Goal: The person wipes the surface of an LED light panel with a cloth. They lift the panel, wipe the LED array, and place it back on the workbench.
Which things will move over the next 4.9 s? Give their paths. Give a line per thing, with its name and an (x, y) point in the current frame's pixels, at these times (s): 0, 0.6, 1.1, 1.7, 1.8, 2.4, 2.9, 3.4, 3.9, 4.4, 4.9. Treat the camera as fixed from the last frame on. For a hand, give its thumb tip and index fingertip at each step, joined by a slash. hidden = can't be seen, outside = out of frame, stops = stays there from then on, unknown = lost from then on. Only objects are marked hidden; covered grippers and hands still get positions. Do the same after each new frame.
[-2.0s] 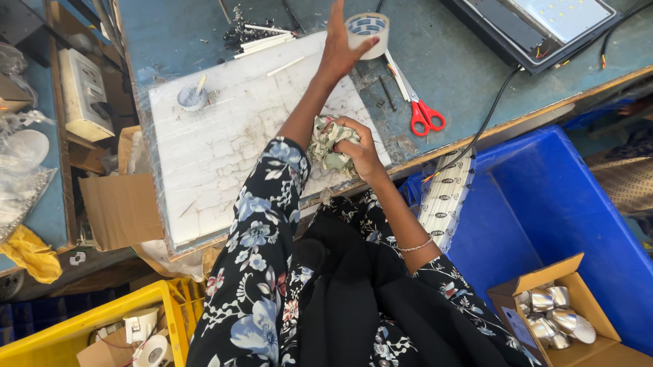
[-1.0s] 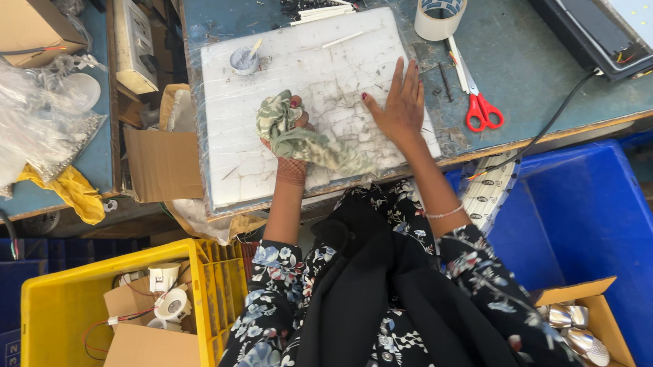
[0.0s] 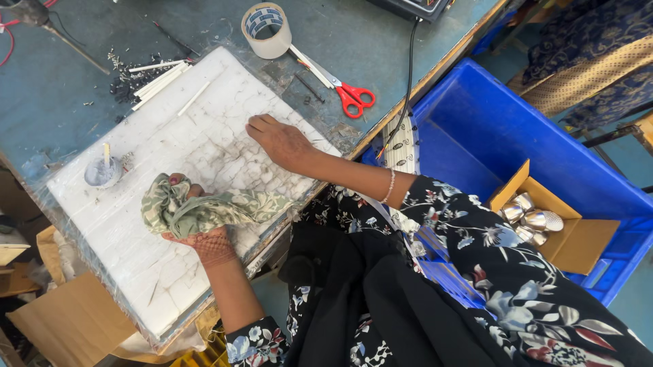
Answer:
green patterned cloth: (194, 209) (199, 207) (196, 205) (196, 203) (198, 203) (203, 204) (209, 192) (206, 190) (206, 189) (203, 189) (211, 185)
LED light panel with dark frame: (418, 6) (418, 6) (418, 6) (418, 6) (418, 6) outside outside (400, 7) (403, 14) (411, 27) (408, 39)
left hand: (158, 219)/(174, 186) (157, 210)/(167, 181) (158, 205)/(168, 180) (155, 204)/(163, 177) (156, 204)/(164, 176) (166, 208)/(169, 184) (175, 198)/(176, 175) (173, 195)/(173, 171) (176, 194)/(177, 171) (173, 196)/(173, 171) (178, 191)/(180, 168)
right hand: (267, 141)/(250, 129) (279, 142)/(267, 137) (269, 106)/(270, 105) (310, 67)/(304, 55) (379, 41)/(375, 29) outside/(430, 1) (446, 30)/(440, 38) (467, 40)/(458, 44) (469, 39)/(460, 47) (473, 51)/(452, 60) (461, 66)/(454, 66)

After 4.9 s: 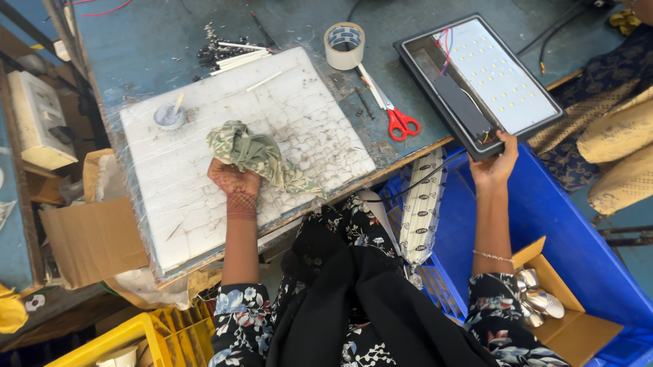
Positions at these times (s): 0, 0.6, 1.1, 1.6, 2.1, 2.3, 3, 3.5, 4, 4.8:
green patterned cloth: (251, 154) (254, 151) (261, 161) (168, 319) (188, 339) (192, 337) (200, 336) stops
LED light panel with dark frame: (479, 84) (496, 111) (441, 133) (271, 197) (226, 235) (223, 234) (221, 232) (221, 226) (214, 232) (217, 231)
left hand: (222, 148)/(231, 129) (227, 145)/(238, 124) (234, 147)/(256, 123) (131, 323)/(141, 281) (149, 341)/(155, 296) (156, 339)/(166, 296) (166, 340)/(197, 312) (167, 347)/(205, 317) (166, 353)/(203, 321) (170, 345)/(202, 318)
right hand: (502, 130)/(495, 129) (512, 165)/(512, 162) (494, 198)/(488, 196) (375, 201)/(371, 204) (329, 190)/(324, 191) (324, 188)/(325, 187) (324, 181)/(324, 185) (327, 194)/(327, 197) (325, 195)/(324, 195) (334, 193)/(331, 189)

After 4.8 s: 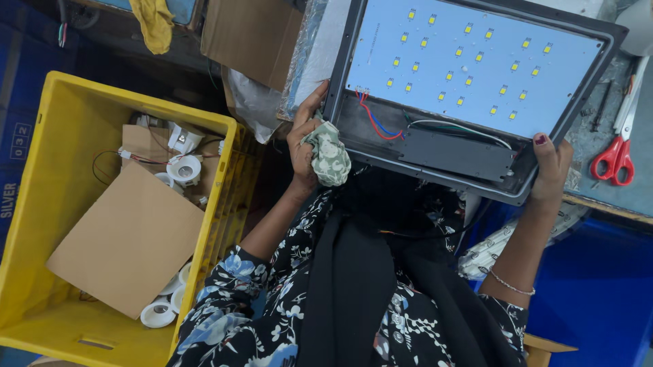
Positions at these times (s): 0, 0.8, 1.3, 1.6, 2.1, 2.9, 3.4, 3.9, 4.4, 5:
green patterned cloth: (328, 153) (333, 154) (333, 153) (331, 156) (336, 142) (331, 144) (329, 139) (327, 135) (331, 137) (329, 129)
LED light panel with dark frame: (464, 87) (454, 88) (455, 93) (451, 91) (460, 85) (480, 60) (480, 59) (485, 55) (471, 76) (491, 93)
left hand: (310, 141)/(337, 138) (318, 139)/(338, 131) (317, 138)/(337, 132) (315, 142)/(336, 134) (315, 124)/(337, 108) (308, 51)/(308, 31) (313, 21)/(314, 5) (324, 69)/(328, 54) (325, 86)/(335, 71) (295, 132)/(305, 118)
right hand: (544, 139)/(537, 130) (543, 122)/(523, 133) (550, 122)/(528, 131) (548, 116)/(530, 129) (575, 117)/(549, 118) (600, 108)/(554, 126) (597, 108)/(576, 103) (601, 99)/(585, 93) (585, 106)/(558, 107) (548, 150)/(563, 116)

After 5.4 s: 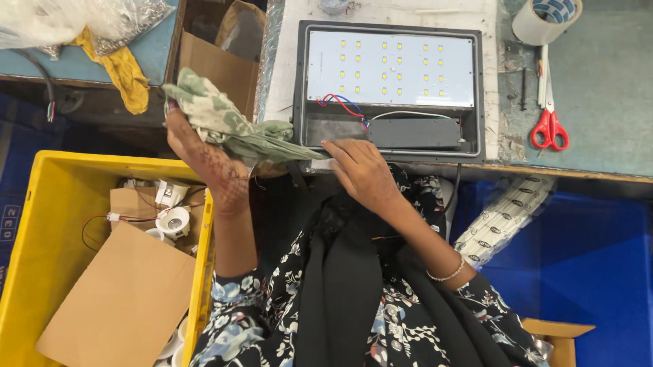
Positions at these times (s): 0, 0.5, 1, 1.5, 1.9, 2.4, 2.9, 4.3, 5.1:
green patterned cloth: (225, 120) (105, 211) (327, 176) (461, 96) (408, 63) (415, 64) (425, 85) (432, 100) (447, 80)
LED light panel with dark frame: (390, 92) (386, 89) (383, 95) (381, 86) (378, 81) (379, 81) (380, 82) (381, 76) (380, 73)
left hand: (171, 115)/(168, 92) (47, 155)/(34, 131) (349, 160)/(326, 134) (303, 56)/(280, 32) (302, 59)/(283, 34) (305, 60)/(286, 33) (304, 61)/(285, 34) (326, 64)/(332, 38) (326, 62)/(332, 35)
right hand: (331, 166)/(323, 136) (334, 165)/(326, 145) (356, 208)/(353, 138) (465, 41)/(473, 27) (368, 45)/(381, 20) (395, 43)/(384, 28) (387, 89)/(387, 80) (411, 100)/(395, 88) (400, 62)/(402, 59)

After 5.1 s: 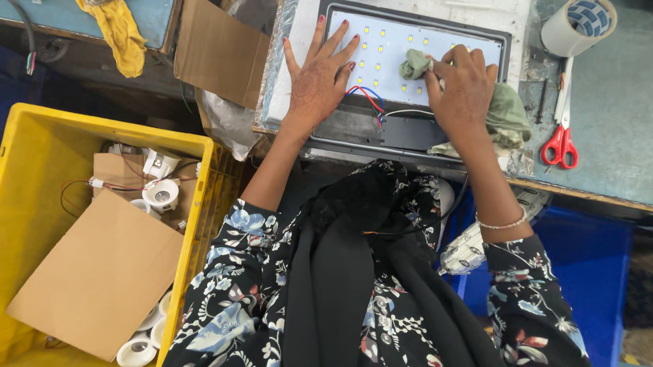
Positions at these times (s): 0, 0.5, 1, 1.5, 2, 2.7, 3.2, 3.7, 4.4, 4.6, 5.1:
green patterned cloth: (474, 100) (476, 99) (476, 104) (484, 111) (472, 105) (461, 72) (449, 69) (439, 94) (447, 85) (453, 59) (480, 81)
LED light panel with dark frame: (406, 86) (408, 86) (407, 85) (412, 92) (408, 87) (409, 92) (416, 90) (420, 94) (421, 96) (424, 94) (419, 98)
left hand: (350, 68)/(360, 40) (351, 68)/(360, 41) (350, 71)/(359, 44) (353, 71)/(363, 45) (350, 71)/(360, 44) (354, 72)/(324, 16) (338, 62)/(305, 13) (340, 62)/(300, 17) (337, 60)/(304, 15) (339, 62)/(308, 19) (353, 76)/(335, 28)
right hand: (427, 76)/(430, 73) (429, 73)/(430, 68) (430, 81)/(434, 78) (447, 105)/(441, 98) (422, 90)/(420, 78) (395, 44)/(398, 40) (380, 52)/(379, 47) (360, 96)/(352, 78) (368, 79)/(368, 73) (376, 31)/(378, 23) (402, 49)/(403, 39)

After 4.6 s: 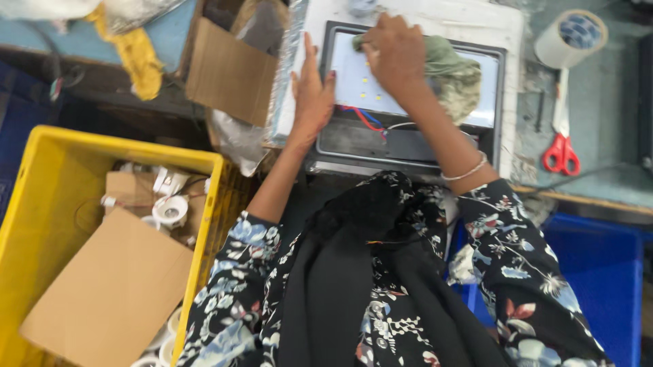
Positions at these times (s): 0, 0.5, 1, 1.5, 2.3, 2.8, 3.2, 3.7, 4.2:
green patterned cloth: (434, 69) (460, 88) (495, 91) (524, 107) (486, 128) (495, 142) (504, 144) (525, 146) (536, 148)
left hand: (332, 77)/(303, 40) (346, 88)/(327, 47) (352, 87)/(351, 51) (351, 84)/(353, 51) (331, 84)/(323, 52) (332, 85)/(324, 52) (334, 84)/(328, 51) (348, 81)/(348, 51) (352, 83)/(350, 51)
right hand: (364, 48)/(365, 41) (388, 62)/(388, 54) (433, 64)/(437, 56) (482, 76)/(480, 69) (431, 109)/(432, 101) (433, 121)/(433, 114) (449, 113)/(452, 106) (480, 112)/(484, 105) (502, 106)/(506, 101)

